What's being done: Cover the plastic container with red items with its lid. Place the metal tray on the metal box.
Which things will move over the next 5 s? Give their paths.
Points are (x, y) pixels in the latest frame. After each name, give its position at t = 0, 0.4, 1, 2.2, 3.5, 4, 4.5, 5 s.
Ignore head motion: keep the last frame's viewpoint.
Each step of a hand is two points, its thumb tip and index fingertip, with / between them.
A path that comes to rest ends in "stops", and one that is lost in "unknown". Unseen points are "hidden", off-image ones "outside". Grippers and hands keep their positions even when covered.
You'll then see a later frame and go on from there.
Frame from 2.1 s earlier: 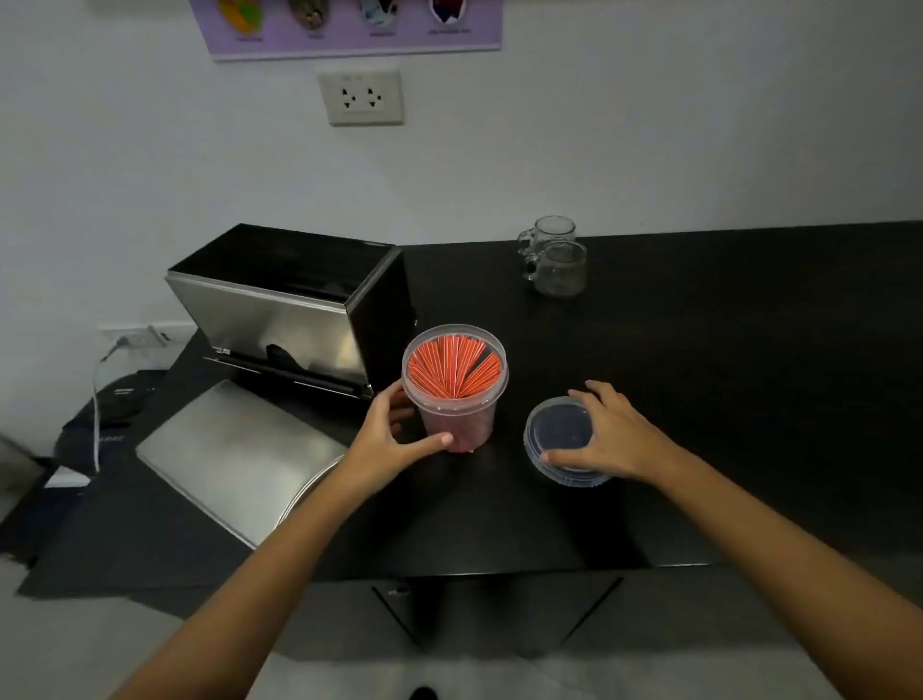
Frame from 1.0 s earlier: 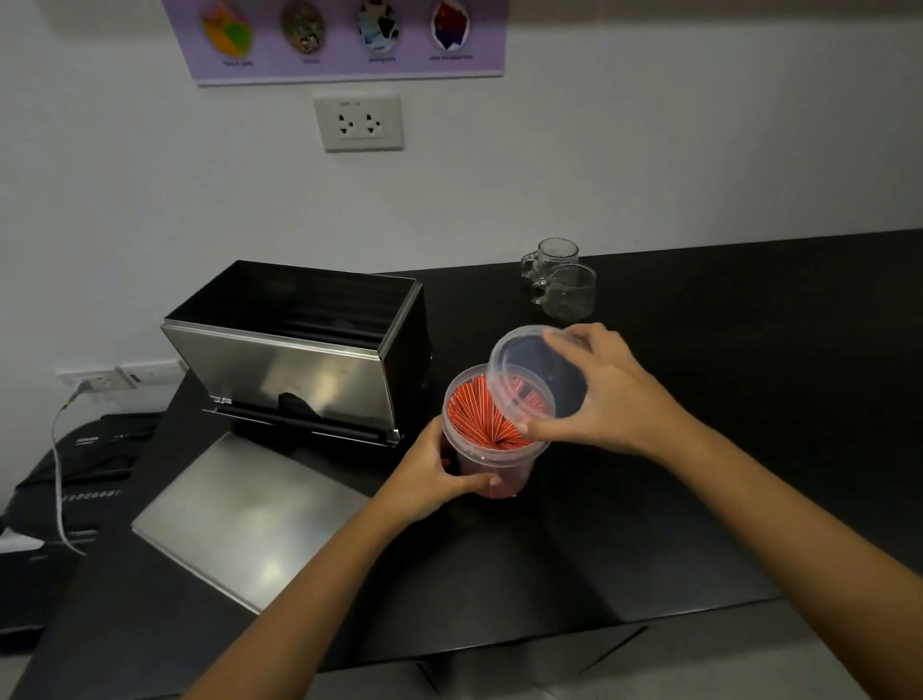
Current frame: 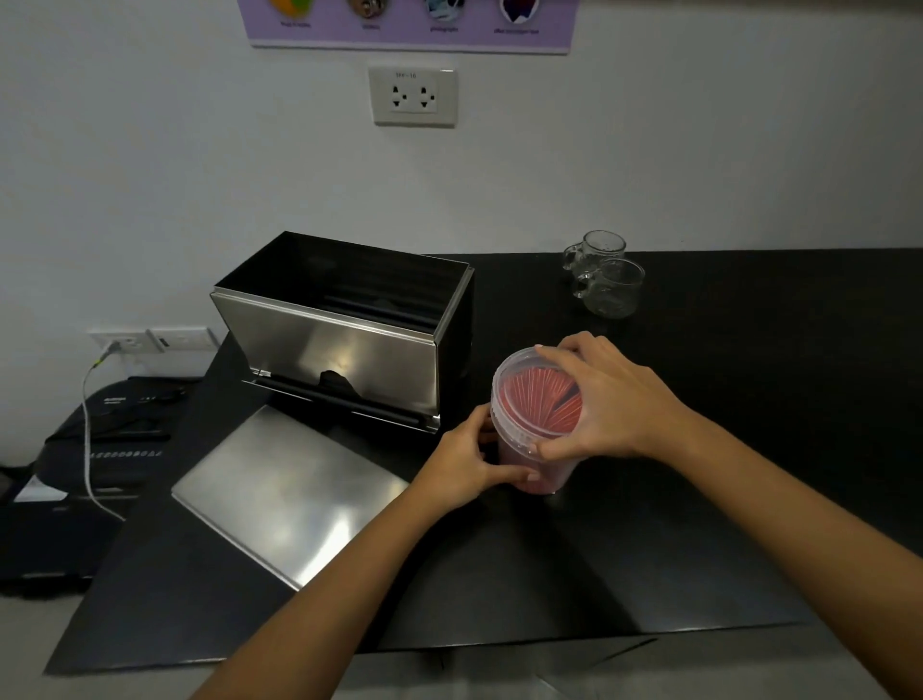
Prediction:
left hand: (533, 479)/(512, 406) (534, 478)/(510, 405) (533, 476)/(509, 407) (533, 477)/(510, 410) (544, 486)/(512, 402) (435, 472)/(435, 428) (273, 454)/(289, 433) (226, 457)/(227, 417)
right hand: (530, 454)/(530, 341) (528, 456)/(528, 351) (517, 453)/(529, 344) (515, 451)/(526, 357) (525, 470)/(524, 348) (517, 406)/(529, 326) (358, 406)/(370, 359) (363, 517)/(417, 475)

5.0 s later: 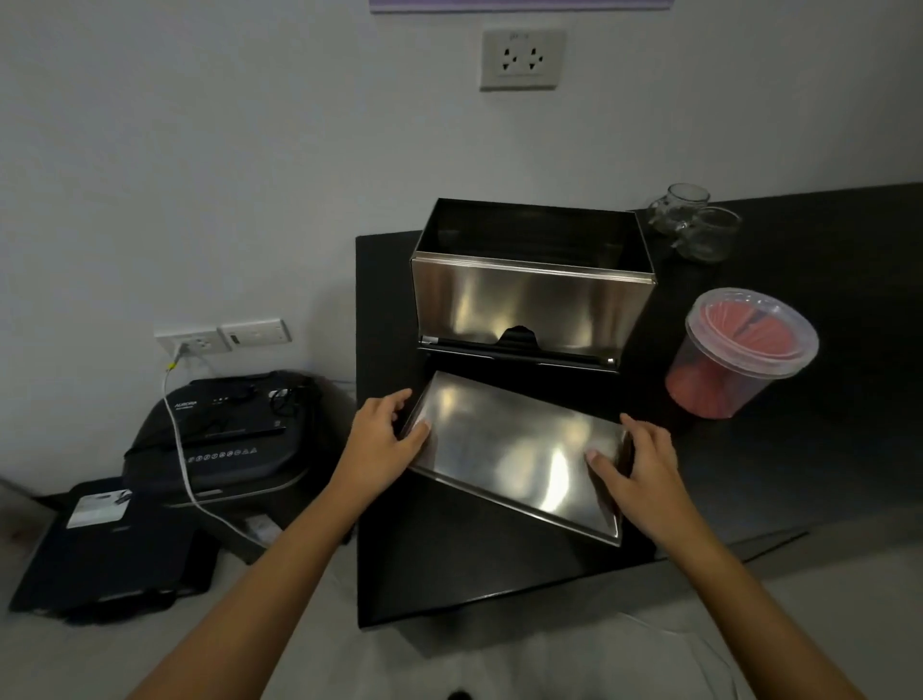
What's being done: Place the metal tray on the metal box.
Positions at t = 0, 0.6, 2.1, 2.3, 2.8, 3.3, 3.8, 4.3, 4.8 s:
stainless steel tray cover: (516, 453) (521, 451) (528, 279) (547, 239) (544, 199) (537, 205) (537, 218) stops
left hand: (429, 421)/(407, 386) (470, 422)/(415, 395) (402, 251)/(388, 250) (417, 214)/(406, 221) (415, 176)/(394, 187) (431, 178)/(410, 189) (443, 192)/(423, 197) (453, 196)/(426, 195) (453, 201)/(426, 200)
right hand: (588, 454)/(617, 413) (588, 450)/(630, 432) (615, 261)/(662, 227) (624, 210)/(659, 193) (612, 173)/(615, 165) (599, 192)/(639, 174) (604, 207)/(643, 187) (603, 213)/(639, 195) (605, 214)/(639, 195)

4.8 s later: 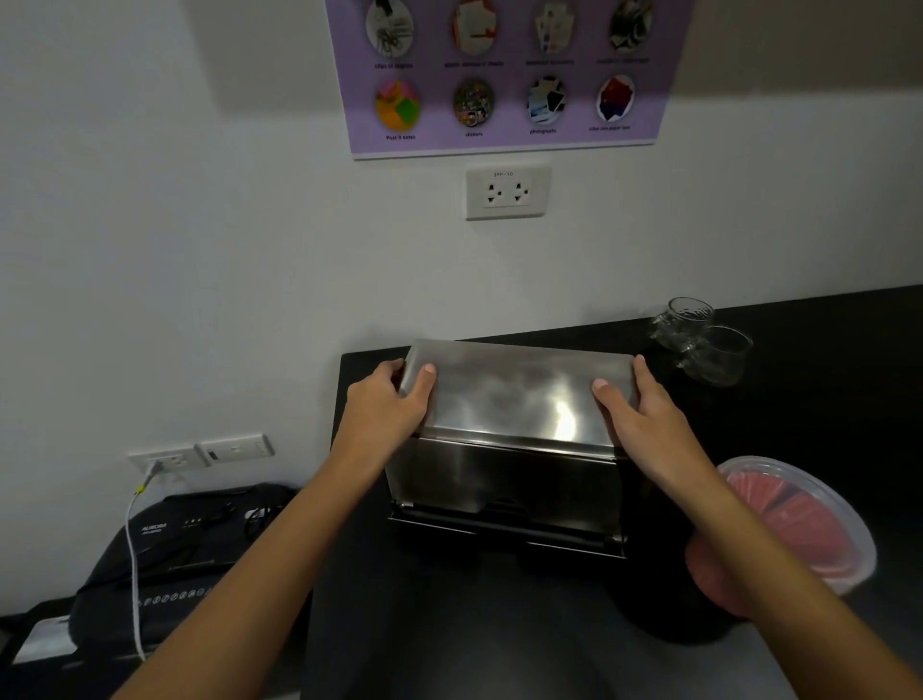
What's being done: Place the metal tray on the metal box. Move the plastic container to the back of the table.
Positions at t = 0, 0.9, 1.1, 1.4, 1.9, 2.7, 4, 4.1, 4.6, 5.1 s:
clear plastic container of red sticks: (772, 541) (772, 541) (772, 541) (772, 541) (772, 541) (772, 541) (772, 541) (772, 541) (780, 531) (741, 450)
round clear plastic lid: (790, 521) (790, 521) (790, 521) (790, 521) (790, 521) (790, 521) (790, 521) (790, 521) (789, 499) (748, 420)
left hand: (427, 359)/(401, 349) (434, 359)/(408, 351) (418, 365)/(400, 358) (424, 335)/(428, 362) (427, 339)/(432, 364) (449, 298)/(445, 290) (814, 513)/(781, 451) (815, 548)/(746, 463) (837, 586)/(731, 455) (790, 483)/(685, 401)
right hand: (596, 377)/(635, 347) (602, 380)/(639, 355) (614, 382)/(638, 364) (613, 353)/(599, 374) (614, 354)/(605, 376) (651, 336)/(651, 336) (883, 464)/(861, 448) (864, 476)/(831, 451) (802, 474)/(795, 464) (769, 401)/(741, 394)

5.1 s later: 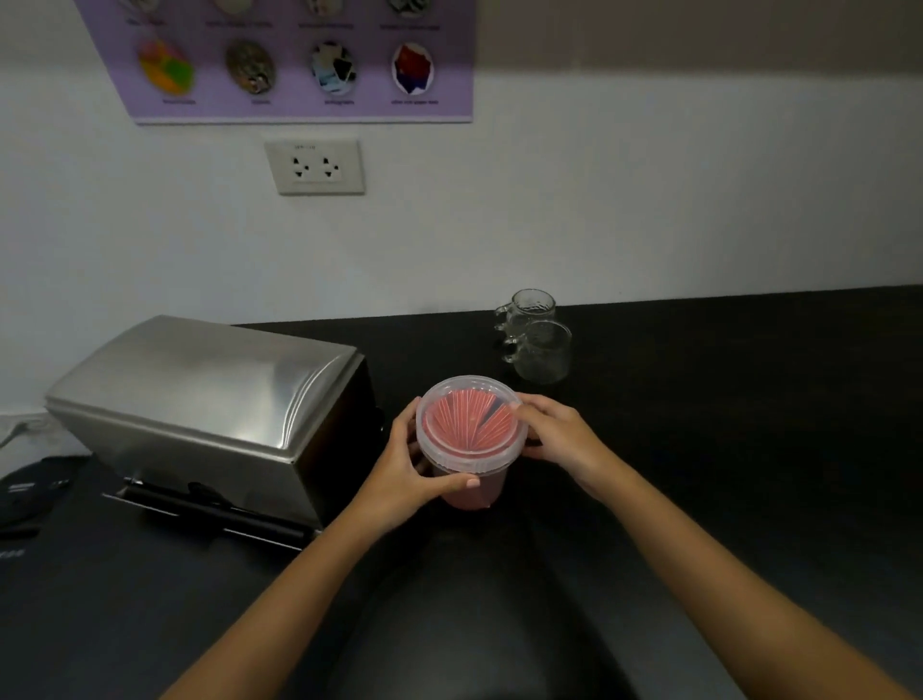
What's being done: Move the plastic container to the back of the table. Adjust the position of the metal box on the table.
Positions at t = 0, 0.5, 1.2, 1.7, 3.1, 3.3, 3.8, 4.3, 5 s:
clear plastic container of red sticks: (470, 450) (472, 403) (453, 346) (454, 329) (457, 317) stops
round clear plastic lid: (472, 420) (473, 374) (454, 319) (456, 301) (456, 291) stops
left hand: (478, 487)/(433, 396) (499, 436)/(435, 382) (480, 365)/(433, 338) (478, 346)/(439, 322) (468, 343)/(414, 346) (481, 341)/(453, 339) (484, 304)/(468, 288) (285, 301)/(286, 273) (71, 390)/(43, 340)
right hand: (507, 401)/(498, 392) (579, 394)/(578, 377) (585, 380)/(596, 356) (584, 382)/(596, 357) (591, 375)/(609, 351) (598, 362)/(609, 340) (555, 335)/(560, 309) (396, 346)/(408, 313) (235, 454)/(323, 370)

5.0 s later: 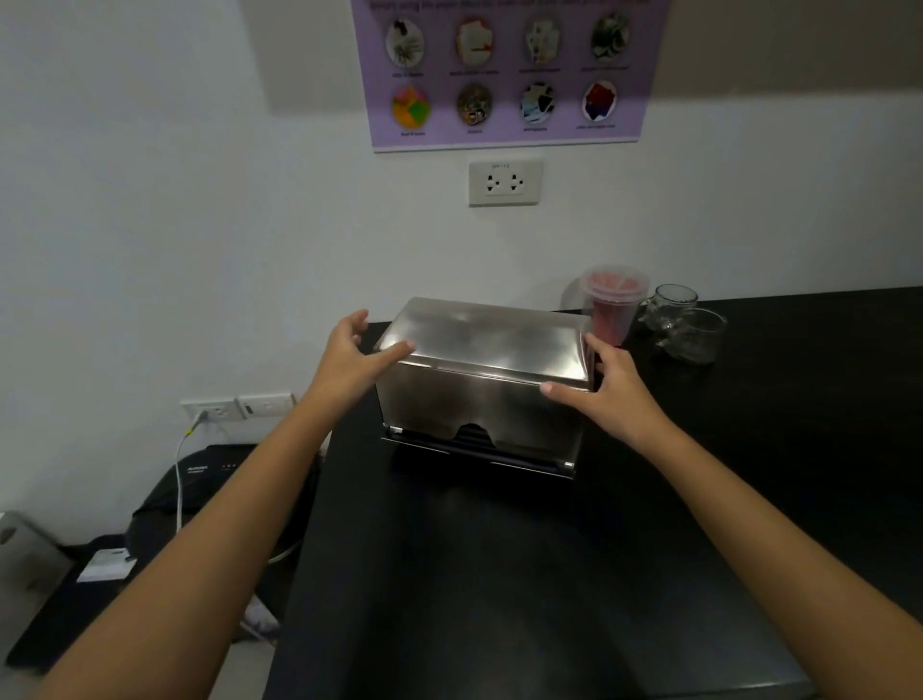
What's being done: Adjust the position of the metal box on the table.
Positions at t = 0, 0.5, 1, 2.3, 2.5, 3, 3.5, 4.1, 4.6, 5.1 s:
stainless steel tray cover: (486, 339) (484, 341) (488, 322) (484, 276) (484, 269) (480, 263) stops
stainless steel dispenser box: (485, 387) (483, 387) (490, 366) (486, 310) (486, 303) (482, 295) stops
left hand: (411, 340)/(367, 307) (420, 389)/(386, 351) (430, 386)/(393, 337) (438, 339)/(418, 311) (439, 329)/(419, 301) (435, 321)/(419, 298) (432, 318)/(416, 297) (431, 315)/(416, 299) (417, 362)/(381, 351) (510, 398)/(488, 383)
right hand: (541, 387)/(581, 329) (537, 420)/(584, 327) (547, 387)/(577, 302) (535, 325)/(555, 254) (532, 320)/(551, 248) (526, 313)/(544, 244) (524, 312)/(542, 250) (524, 311)/(540, 248) (538, 313)/(558, 275) (625, 297)/(629, 284)

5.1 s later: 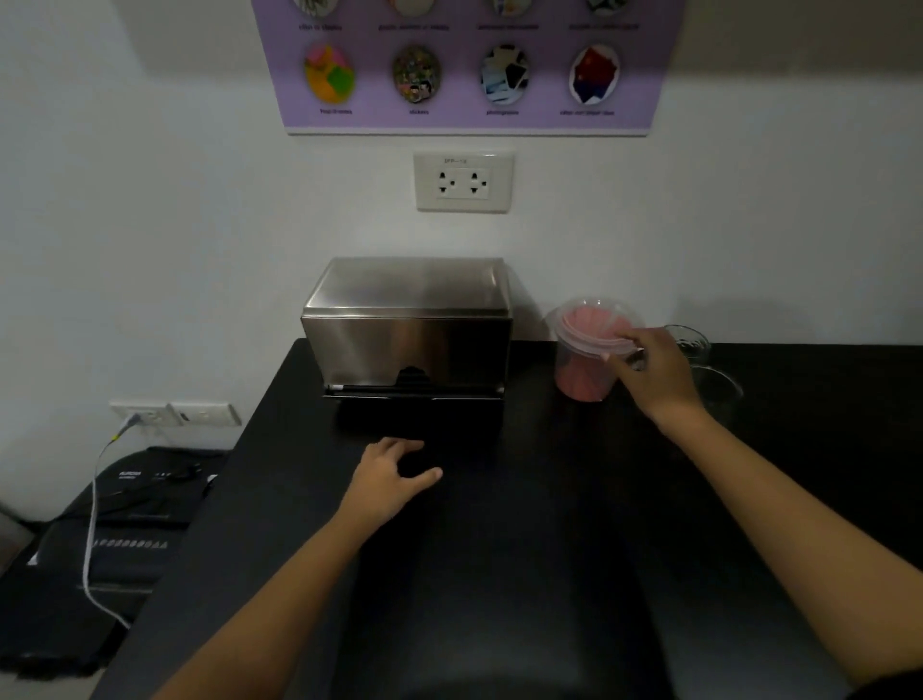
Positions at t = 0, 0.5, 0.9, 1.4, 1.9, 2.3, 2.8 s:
clear plastic container of red sticks: (591, 354) (593, 353) (591, 353) (574, 351) stops
round clear plastic lid: (598, 323) (599, 323) (597, 325) (578, 322) stops
left hand: (438, 469)/(420, 441) (463, 480)/(431, 432) stops
right hand: (603, 353)/(612, 333) (607, 364)/(614, 323) (605, 366)/(607, 332) (587, 364)/(590, 329) stops

